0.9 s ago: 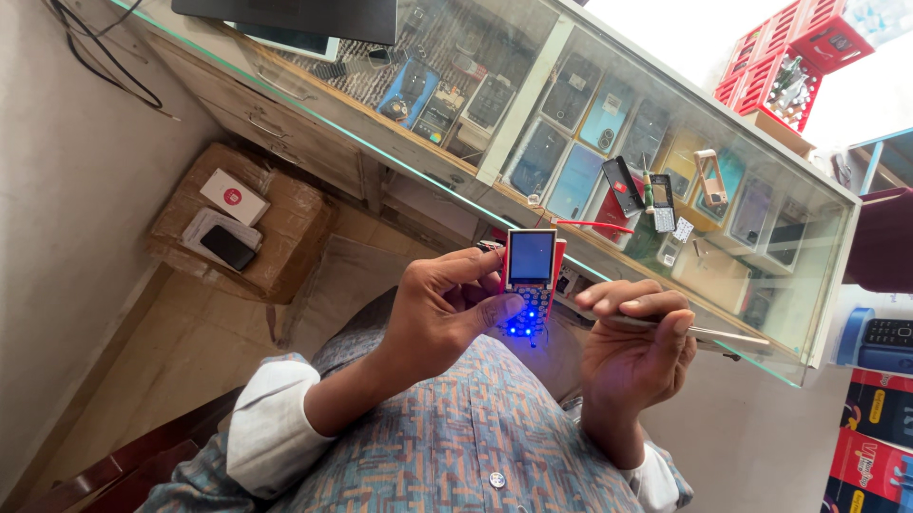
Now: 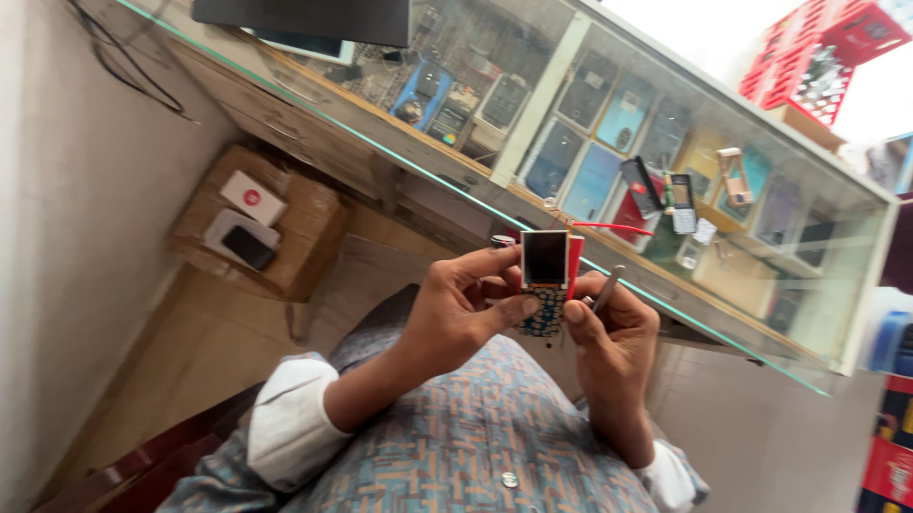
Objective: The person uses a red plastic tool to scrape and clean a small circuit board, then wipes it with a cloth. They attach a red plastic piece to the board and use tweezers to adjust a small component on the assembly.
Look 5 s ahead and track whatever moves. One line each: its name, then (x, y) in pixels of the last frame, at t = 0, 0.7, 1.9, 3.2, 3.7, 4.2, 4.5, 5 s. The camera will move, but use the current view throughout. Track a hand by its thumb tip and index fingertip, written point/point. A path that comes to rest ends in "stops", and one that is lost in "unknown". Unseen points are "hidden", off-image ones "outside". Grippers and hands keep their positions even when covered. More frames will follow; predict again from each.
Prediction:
phone circuit board with screen: (542, 285) (525, 280) (552, 291) (649, 314) (580, 229) (551, 160) (560, 146) (577, 154)
red phone battery: (573, 265) (559, 279) (664, 266) stops
metal tweezers: (603, 295) (599, 280) (716, 304) (749, 294) stops
left hand: (531, 306)/(536, 247) (522, 295)/(531, 261) (551, 300)/(553, 279) (629, 296)/(606, 325) (569, 238)/(569, 236) (540, 157)/(532, 164) (554, 138)/(543, 149) (576, 134)/(562, 144)
right hand: (571, 305)/(565, 289) (574, 297)/(566, 292) (704, 307)/(716, 298) (667, 322)/(680, 307) (598, 232)/(613, 202) (560, 163)/(585, 144) (604, 143)/(639, 129) (575, 175)/(573, 175)

